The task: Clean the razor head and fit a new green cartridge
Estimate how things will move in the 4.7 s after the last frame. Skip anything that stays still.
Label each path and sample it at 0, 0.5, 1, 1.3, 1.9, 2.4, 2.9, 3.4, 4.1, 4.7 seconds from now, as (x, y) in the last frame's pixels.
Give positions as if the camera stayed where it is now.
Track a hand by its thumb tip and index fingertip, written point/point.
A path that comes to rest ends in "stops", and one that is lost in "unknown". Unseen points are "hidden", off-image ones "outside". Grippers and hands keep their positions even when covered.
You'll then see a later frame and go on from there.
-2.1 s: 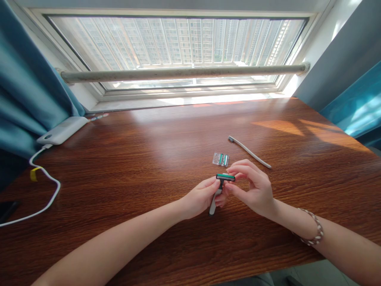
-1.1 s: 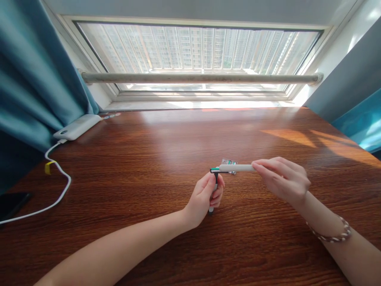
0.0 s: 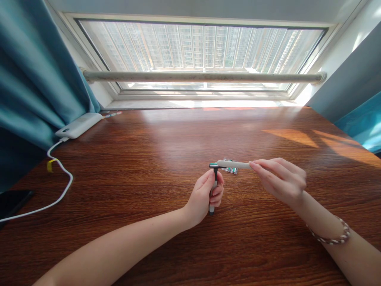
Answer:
black and gray razor handle: (214, 188) (214, 189) (214, 189) (215, 190) (215, 191) (215, 190) (215, 191) (219, 193) (218, 191) (226, 193)
green razor cartridge: (217, 165) (216, 166) (216, 166) (217, 167) (217, 168) (220, 169) (220, 170) (227, 170) (233, 169) (239, 179)
white toothbrush: (245, 165) (245, 165) (244, 168) (246, 166) (246, 167) (245, 163) (249, 154) (258, 156) (267, 158) (267, 158)
right hand: (259, 170)/(251, 167) (259, 170)/(250, 166) (259, 172)/(250, 169) (258, 171)/(251, 166) (258, 172)/(252, 167) (255, 172)/(248, 159) (255, 163)/(250, 154) (259, 155)/(255, 150) (248, 168)/(239, 159) (247, 189)/(237, 163)

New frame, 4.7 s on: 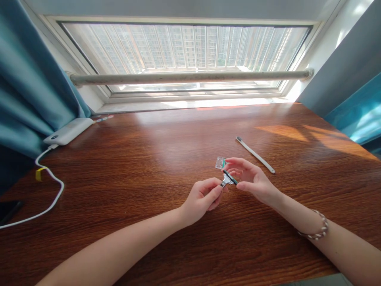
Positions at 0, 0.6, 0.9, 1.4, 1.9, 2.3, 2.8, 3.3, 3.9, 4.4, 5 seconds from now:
black and gray razor handle: (218, 191) (213, 195) (213, 196) (213, 196) (214, 197) (213, 197) (213, 197) (216, 195) (212, 206) stops
green razor cartridge: (230, 177) (227, 175) (227, 177) (227, 177) (227, 177) (227, 177) (227, 177) (231, 177) (225, 188) (225, 190) (225, 193)
left hand: (222, 187)/(226, 193) (219, 177)/(222, 191) (220, 179)/(223, 192) (220, 180)/(223, 193) (220, 180)/(223, 193) (220, 180)/(222, 193) (220, 179)/(222, 193) (220, 181)/(221, 191) (218, 188)/(218, 207) (218, 190)/(218, 208) (218, 191)/(217, 210)
right hand: (237, 186)/(228, 161) (238, 184)/(235, 175) (242, 185)/(232, 180) (242, 187)/(232, 182) (241, 188)/(233, 183) (242, 188)/(232, 184) (241, 187)/(241, 190) (233, 187)/(234, 164) (238, 198)/(235, 189) (238, 199)/(234, 190) (238, 202)/(234, 191)

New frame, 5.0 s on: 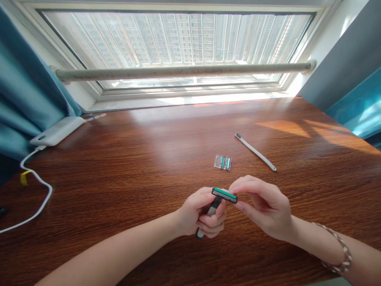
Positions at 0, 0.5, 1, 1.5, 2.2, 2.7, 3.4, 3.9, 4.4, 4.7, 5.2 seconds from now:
black and gray razor handle: (210, 213) (211, 211) (206, 192) (199, 184) (200, 183) (200, 183) (199, 183) (200, 183) (205, 188) (208, 193) (216, 196)
green razor cartridge: (224, 195) (224, 193) (214, 170) (204, 165) (204, 166) (204, 166) (205, 166) (205, 167) (206, 163) (214, 169) (230, 174)
white toothbrush: (256, 152) (256, 152) (252, 153) (233, 178) (236, 174) (237, 172) (239, 172) (238, 174) (246, 153) (247, 154) (253, 155)
left hand: (217, 194)/(215, 215) (216, 191)/(216, 212) (206, 174)/(213, 186) (196, 170)/(202, 183) (195, 170)/(201, 182) (196, 171)/(201, 182) (196, 170)/(202, 183) (195, 171)/(202, 184) (203, 169)/(209, 182) (208, 172)/(214, 187) (219, 184)/(225, 193)
right hand: (239, 206)/(234, 195) (238, 204)/(234, 193) (252, 154)/(253, 150) (240, 178)/(231, 182) (243, 173)/(234, 171) (245, 173)/(235, 172) (248, 173)/(240, 169) (247, 174)/(239, 170) (250, 154)/(246, 151) (243, 158)/(240, 152) (234, 190)/(230, 160)

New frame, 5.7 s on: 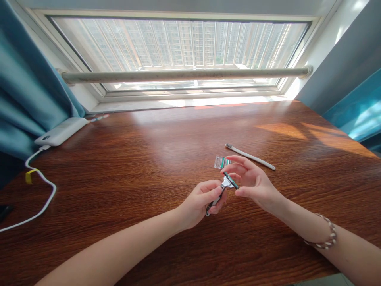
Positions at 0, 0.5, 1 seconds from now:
black and gray razor handle: (217, 197) (209, 194) (211, 197)
green razor cartridge: (231, 180) (226, 183) (224, 188)
left hand: (222, 189)/(223, 201) (214, 182)/(217, 189) (217, 178)/(220, 198)

